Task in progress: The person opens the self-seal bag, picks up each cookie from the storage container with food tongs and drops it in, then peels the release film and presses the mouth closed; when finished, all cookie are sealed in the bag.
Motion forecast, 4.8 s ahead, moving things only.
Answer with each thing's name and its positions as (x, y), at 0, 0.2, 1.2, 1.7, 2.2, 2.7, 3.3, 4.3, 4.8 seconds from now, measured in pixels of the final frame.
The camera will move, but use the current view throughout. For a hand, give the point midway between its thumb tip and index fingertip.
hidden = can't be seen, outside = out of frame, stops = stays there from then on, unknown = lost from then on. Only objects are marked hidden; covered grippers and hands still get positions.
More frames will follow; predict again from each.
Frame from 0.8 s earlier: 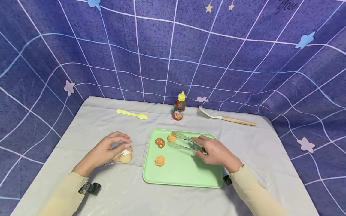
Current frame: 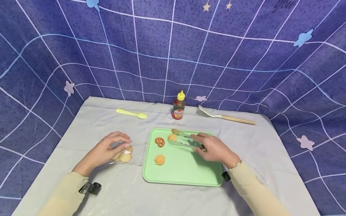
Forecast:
metal food tongs: (189, 141) (189, 141) (190, 143) (189, 143) (190, 144) (180, 147) (157, 153) (169, 150) (180, 146)
round swirl cookie: (172, 138) (172, 138) (172, 140) (172, 141) (173, 141) (159, 147) (137, 154) (133, 155) (133, 155)
right hand: (189, 142) (188, 141) (190, 143) (189, 144) (190, 144) (179, 148) (158, 152) (169, 151) (179, 147)

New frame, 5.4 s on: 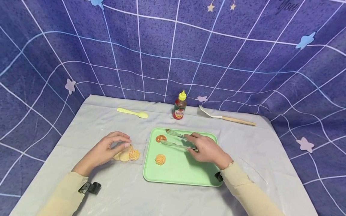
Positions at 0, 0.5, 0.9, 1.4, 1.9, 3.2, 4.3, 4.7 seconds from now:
metal food tongs: (183, 142) (181, 141) (179, 142) (181, 143) (181, 141) (169, 146) (150, 148) (147, 147)
brown pretzel-shaped cookie: (161, 139) (161, 138) (161, 139) (161, 140) (160, 140) (148, 145) (132, 145) (129, 146)
right hand: (182, 142) (180, 141) (178, 142) (179, 143) (180, 142) (170, 147) (151, 148) (148, 147)

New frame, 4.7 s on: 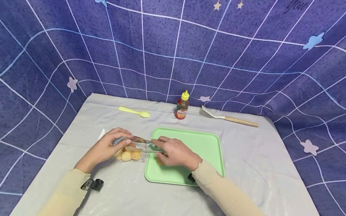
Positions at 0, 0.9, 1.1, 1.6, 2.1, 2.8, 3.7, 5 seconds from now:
metal food tongs: (149, 147) (189, 152) (189, 156) (182, 164) (179, 168) (185, 162) (180, 163) (175, 158)
round swirl cookie: (161, 161) (161, 161) (162, 161) (155, 172) (154, 172) (157, 163) (158, 161) (154, 156)
right hand: (150, 147) (188, 152) (188, 156) (181, 164) (179, 167) (183, 162) (179, 163) (174, 158)

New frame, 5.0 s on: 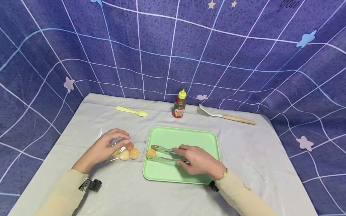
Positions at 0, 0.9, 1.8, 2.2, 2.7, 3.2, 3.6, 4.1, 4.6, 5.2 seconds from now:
metal food tongs: (172, 156) (172, 152) (202, 141) (231, 157) (234, 164) stops
round swirl cookie: (151, 155) (142, 146) stops
left hand: (125, 140) (124, 141) (124, 140) (125, 140) (125, 140) (125, 140) (126, 140) (125, 141) (130, 136) (139, 133)
right hand: (171, 156) (171, 153) (199, 143) (229, 148) (230, 154) (230, 149) (168, 151) (132, 157) (133, 158) (131, 164)

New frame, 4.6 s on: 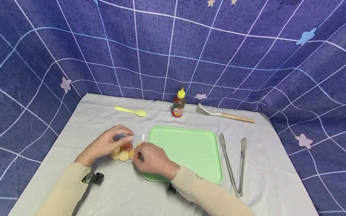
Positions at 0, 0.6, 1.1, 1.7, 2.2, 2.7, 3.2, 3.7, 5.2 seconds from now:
clear self-seal bag with cookies: (126, 152) (126, 151) (126, 151) (128, 141) (134, 144) (135, 145) (135, 146) (136, 146) (133, 145)
round swirl cookie: (131, 154) (131, 154) (131, 150) (131, 146) (134, 153) stops
round swirl cookie: (142, 147) (142, 147) (142, 145) (133, 135) (136, 141) (138, 142) (138, 143) (139, 143) (135, 142)
left hand: (128, 137) (138, 134) (137, 137) (122, 120) (132, 125) (138, 129) (139, 131) (141, 131) (131, 127)
right hand: (132, 159) (130, 165) (128, 164) (139, 147) (145, 137) (142, 128) (142, 129) (143, 130) (193, 140)

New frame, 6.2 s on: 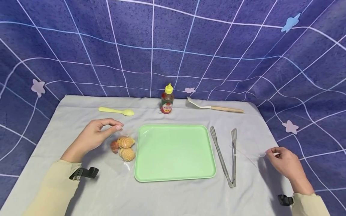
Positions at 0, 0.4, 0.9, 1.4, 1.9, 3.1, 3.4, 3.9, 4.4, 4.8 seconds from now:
clear self-seal bag with cookies: (124, 146) (124, 146) (124, 146) (125, 146) (126, 144) (156, 129) (182, 147) (173, 139) (173, 104) (175, 104)
thin clear release film strip: (255, 156) (253, 160) (250, 159) (247, 156) (247, 156) hidden hidden hidden hidden hidden
left hand: (118, 127) (119, 127) (119, 127) (119, 127) (113, 123) (151, 111) (166, 124) (155, 108) (135, 94) (142, 96)
right hand: (264, 152) (265, 164) (216, 145) (145, 137) (143, 137) (186, 101) (166, 126) (172, 119) (184, 83) (185, 85)

